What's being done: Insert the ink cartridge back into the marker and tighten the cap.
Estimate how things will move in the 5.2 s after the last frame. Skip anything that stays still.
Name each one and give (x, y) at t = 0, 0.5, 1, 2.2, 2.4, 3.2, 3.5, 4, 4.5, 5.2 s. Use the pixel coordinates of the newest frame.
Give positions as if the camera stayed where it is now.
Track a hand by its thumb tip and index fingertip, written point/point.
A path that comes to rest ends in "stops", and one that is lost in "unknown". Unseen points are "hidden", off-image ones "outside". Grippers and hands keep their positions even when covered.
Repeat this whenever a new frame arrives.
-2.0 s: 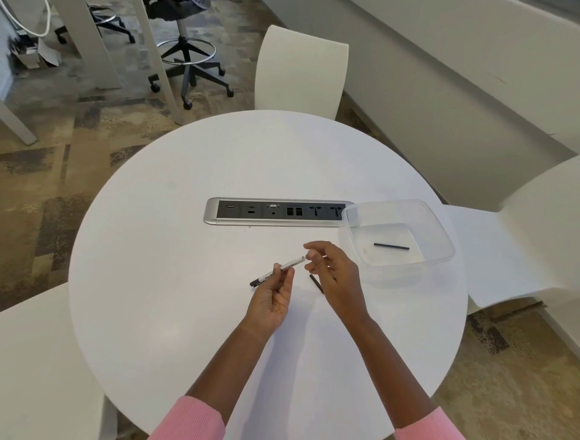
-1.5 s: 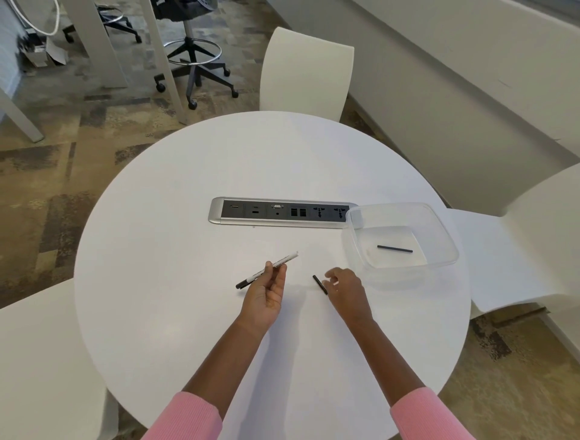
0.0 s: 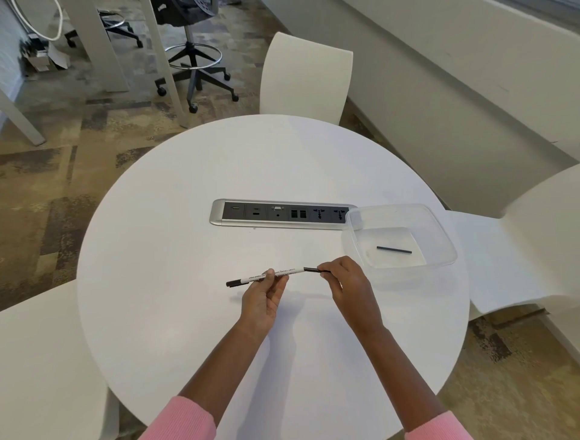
white marker with black cap: (266, 277) (268, 268) (268, 265) (263, 257) (266, 258) (263, 248) (268, 244) (272, 244) (269, 246) (278, 238)
left hand: (274, 272)/(276, 273) (277, 265)/(280, 266) (279, 262)/(281, 262) (296, 260)/(301, 261) (297, 262)/(302, 263) (299, 254)/(304, 253) (304, 252)/(309, 252) (310, 257)/(313, 259) (305, 252)/(310, 253) (315, 255)/(318, 256)
right hand: (325, 272)/(321, 267) (326, 274)/(320, 273) (317, 272)/(312, 265) (311, 268)/(312, 269) (311, 268)/(315, 277) (315, 261)/(318, 266) (321, 258)/(321, 275) (321, 262)/(328, 277) (322, 261)/(324, 266) (323, 262)/(332, 272)

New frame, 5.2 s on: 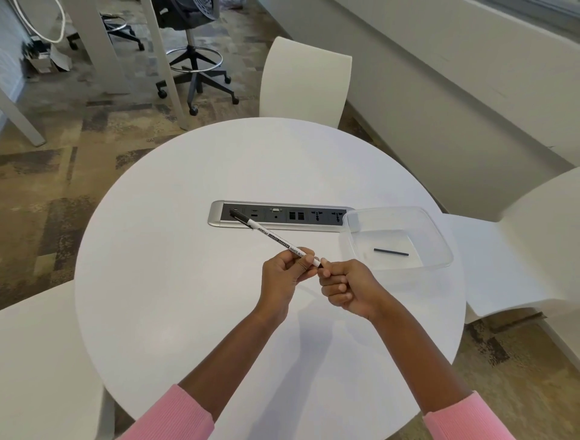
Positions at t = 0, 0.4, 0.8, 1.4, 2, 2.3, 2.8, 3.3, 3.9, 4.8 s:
white marker with black cap: (275, 239) (262, 242) (266, 243) (264, 249) (273, 246) (271, 251) (267, 256) (271, 257) (262, 260) (265, 256)
black ink cartridge: (321, 266) (312, 258) hidden hidden hidden (317, 277) hidden hidden (305, 284) (311, 283)
left hand: (312, 256)/(315, 256) (299, 249)/(304, 249) (302, 253)/(307, 254) (301, 255)/(305, 256) (309, 264)/(313, 267) (306, 265)/(311, 268) (302, 267)/(308, 268) (302, 276)/(306, 280) (294, 275)/(299, 278) (299, 271)/(305, 273)
right hand: (320, 263)/(328, 273) (313, 259)/(312, 264) (315, 260)/(315, 275) (314, 262)/(311, 270) (319, 275)/(318, 292) (318, 270)/(315, 289) (315, 275)/(317, 283) (307, 287)/(306, 302) (303, 283)/(307, 291) (319, 274)/(307, 290)

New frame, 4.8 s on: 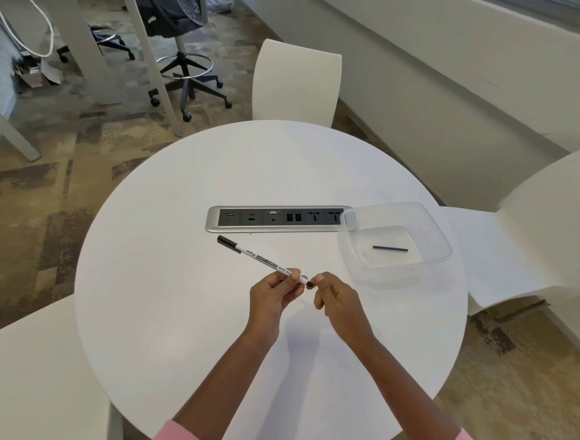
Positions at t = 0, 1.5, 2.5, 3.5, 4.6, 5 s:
white marker with black cap: (263, 260) (255, 277) (254, 280) (255, 279) (263, 285) (259, 278)
right hand: (318, 276)/(307, 292) (311, 278)/(306, 271) (306, 278)/(307, 297) (311, 279)/(312, 283) (320, 281)/(316, 275) (320, 283)/(321, 287)

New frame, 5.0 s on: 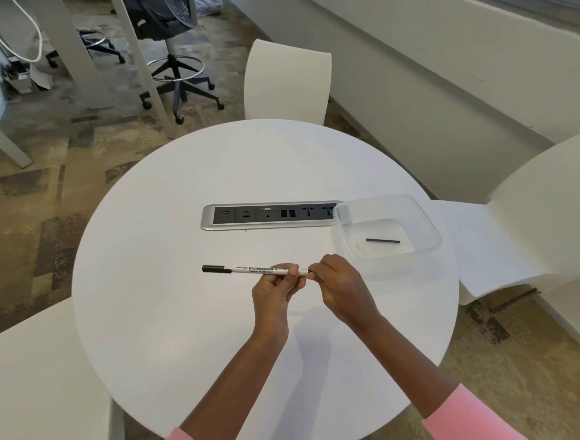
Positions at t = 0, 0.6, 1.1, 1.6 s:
white marker with black cap: (255, 270) (253, 264) (268, 266) (285, 269)
left hand: (297, 267)/(299, 267) (292, 263)/(295, 262) (298, 280)/(300, 282) (248, 289)/(244, 275)
right hand: (314, 273)/(315, 277) (312, 254)/(304, 278) (301, 284)/(295, 279) (294, 299)/(295, 294)

